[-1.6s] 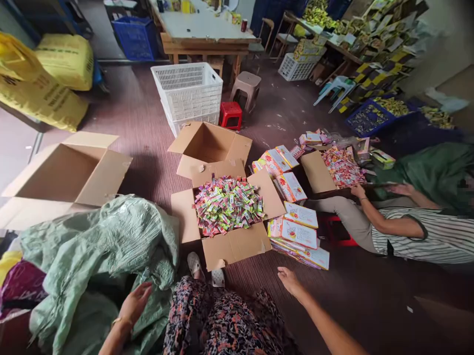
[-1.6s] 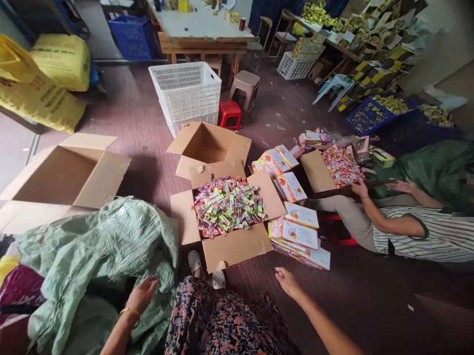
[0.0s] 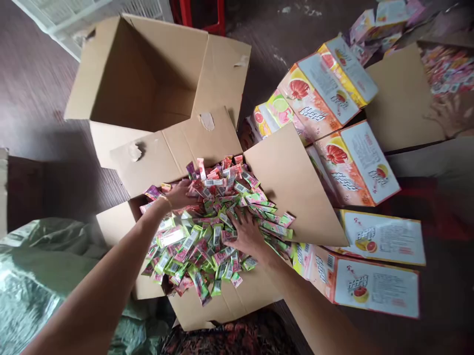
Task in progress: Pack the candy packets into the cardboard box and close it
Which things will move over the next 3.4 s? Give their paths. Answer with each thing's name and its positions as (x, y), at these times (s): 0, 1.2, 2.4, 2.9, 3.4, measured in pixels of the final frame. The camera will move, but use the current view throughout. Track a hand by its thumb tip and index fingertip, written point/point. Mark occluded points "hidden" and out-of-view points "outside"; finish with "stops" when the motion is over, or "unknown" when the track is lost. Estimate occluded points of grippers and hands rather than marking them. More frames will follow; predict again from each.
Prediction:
pile of colorful candy packets: (215, 229) (212, 213) (211, 213) (215, 223) (218, 220)
left hand: (200, 197)/(198, 188) (197, 256)/(211, 248) (212, 250)/(201, 236) (165, 250)/(157, 237) unknown
right hand: (224, 241)/(226, 209) (242, 253)/(239, 245) (255, 215)/(262, 203) (264, 232)/(278, 216) (250, 224)/(254, 212)

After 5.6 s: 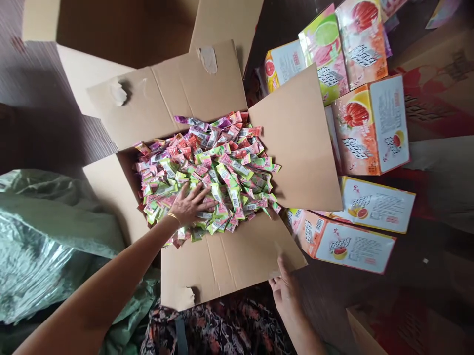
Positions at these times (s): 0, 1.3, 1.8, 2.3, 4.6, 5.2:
cardboard box with red lettering: (204, 185) (200, 194) (204, 194) (191, 214) (188, 210) (184, 210)
pile of colorful candy packets: (206, 177) (157, 212) stops
left hand: (200, 221)/(214, 205) (132, 242)/(131, 241) (123, 271)/(122, 264) (120, 298)/(127, 302) (126, 311)/(134, 303) (117, 300)/(125, 279)
right hand: (278, 257)/(278, 258) (207, 275)/(215, 271) (206, 280)/(218, 279) (190, 300)/(196, 303) (178, 237)/(183, 217) (177, 249)/(170, 226)

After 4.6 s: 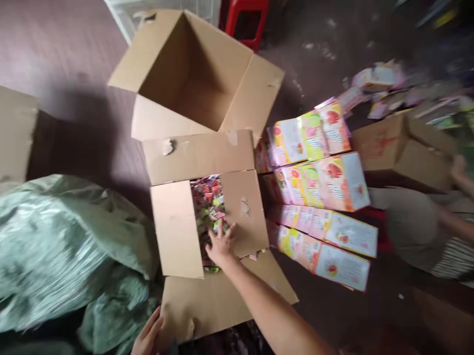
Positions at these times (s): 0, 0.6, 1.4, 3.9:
left hand: (159, 313)/(160, 309) (168, 292)/(158, 282) (183, 278)/(172, 268) unknown
right hand: (205, 246)/(208, 230) (208, 256)/(202, 235) (219, 234)/(207, 221) (214, 233)/(214, 223)

